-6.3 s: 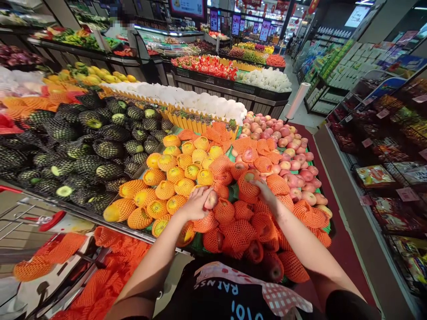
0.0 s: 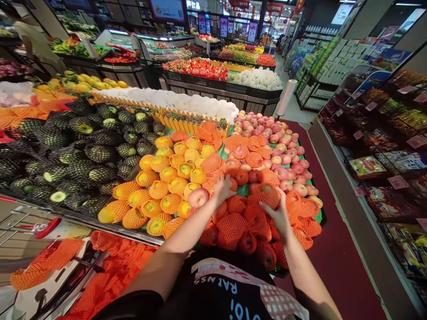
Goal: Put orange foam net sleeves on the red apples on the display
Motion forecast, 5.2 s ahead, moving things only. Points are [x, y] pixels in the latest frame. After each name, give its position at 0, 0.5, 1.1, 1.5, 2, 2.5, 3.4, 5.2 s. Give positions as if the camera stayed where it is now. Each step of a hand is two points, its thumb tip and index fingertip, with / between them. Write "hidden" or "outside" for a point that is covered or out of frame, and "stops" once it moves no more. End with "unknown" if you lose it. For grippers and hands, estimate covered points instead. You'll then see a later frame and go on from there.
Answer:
red apple: [198, 198] [198, 198] [204, 195] [208, 192] [239, 207] [242, 205] stops
orange foam net sleeve: hidden hidden hidden hidden hidden hidden [254, 237] [251, 254]
red apple in orange net: [268, 196] [243, 185] [243, 189] [243, 189] [243, 189] [243, 189] [243, 189] hidden
left hand: [235, 193]/[229, 177] [233, 193]/[229, 177] [216, 201]/[214, 182] [212, 202]/[210, 183] [246, 216]/[241, 197] [219, 150]/[220, 148] [240, 227]/[238, 221] [245, 249]/[241, 240]
right hand: [260, 202]/[272, 187] [234, 189]/[246, 179] [252, 204]/[255, 197] [269, 247]/[267, 247] [252, 238]/[250, 238] [257, 232]/[255, 233] [263, 234]/[246, 230] unknown

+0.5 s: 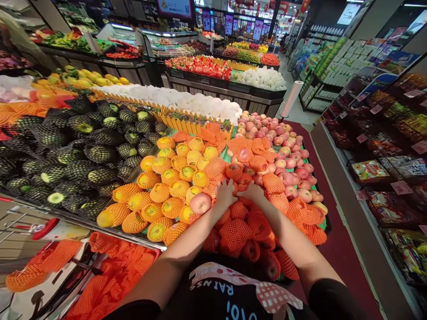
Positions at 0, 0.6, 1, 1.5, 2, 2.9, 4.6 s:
red apple: [201, 204] [207, 200] [211, 198] [243, 214] [246, 212] stops
orange foam net sleeve: hidden hidden hidden hidden hidden [259, 248] [257, 268]
left hand: [236, 198]/[232, 181] [219, 207]/[217, 187] [215, 209]/[214, 189] [250, 224]/[245, 203] [223, 153]/[223, 151] [246, 240]/[244, 233] [251, 263]/[246, 252]
right hand: [237, 194]/[249, 183] [257, 211]/[260, 204] [274, 258]/[272, 257] [257, 248]/[254, 248] [262, 242]/[259, 242] [268, 245]/[250, 239] unknown

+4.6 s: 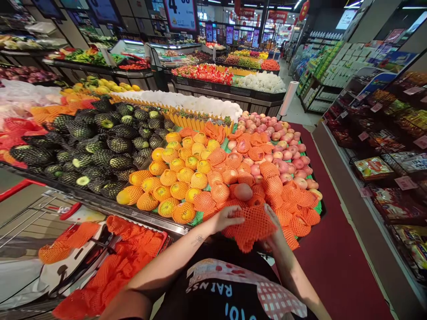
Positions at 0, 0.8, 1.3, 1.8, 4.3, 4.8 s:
red apple: [244, 192] hidden hidden hidden [243, 227] [252, 227]
orange foam net sleeve: [251, 226] [241, 197] [242, 209] [249, 233] [236, 216] [239, 221]
left hand: [245, 220]/[242, 216] [236, 184]/[235, 191] [234, 198]/[237, 205] [236, 229]/[249, 228] [237, 194]/[232, 202] [239, 208]/[242, 202]

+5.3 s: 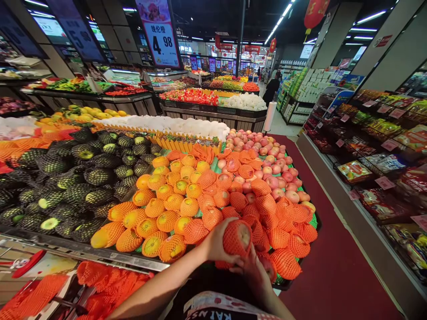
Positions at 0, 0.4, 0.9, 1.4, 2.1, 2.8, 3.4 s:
red apple: [240, 236] [212, 165] hidden hidden hidden hidden hidden
orange foam net sleeve: [232, 238] [212, 164] [225, 163] [219, 167] hidden hidden hidden
red apple: [250, 197] [250, 197] [250, 197] hidden hidden [233, 189] [229, 216]
orange foam net sleeve: hidden hidden hidden hidden [296, 247] [284, 233] [253, 194]
left hand: [239, 257]/[238, 218] [219, 170]/[205, 160] [227, 171]/[219, 161] [252, 201]/[253, 196] [254, 205]/[252, 195] [238, 197]/[236, 185] [232, 226]/[234, 207]

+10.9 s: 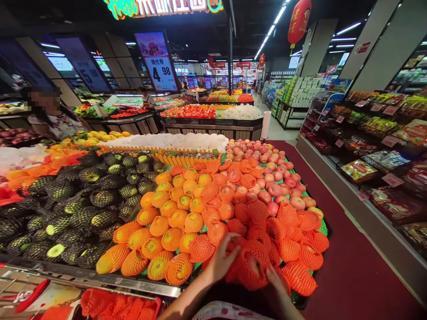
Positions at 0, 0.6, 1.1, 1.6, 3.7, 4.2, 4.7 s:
red apple: [254, 264] [237, 233] [227, 214] [225, 211] hidden hidden hidden
orange foam net sleeve: [250, 265] [253, 250] [229, 213] [227, 211] hidden hidden hidden
orange foam net sleeve: hidden hidden hidden hidden [211, 174] [202, 240] [229, 269]
left hand: [241, 249]/[241, 241] [259, 287]/[252, 236] [231, 227]/[226, 206] [229, 218]/[220, 203] [208, 179]/[205, 179] [204, 234]/[194, 237] [216, 260]/[215, 262]

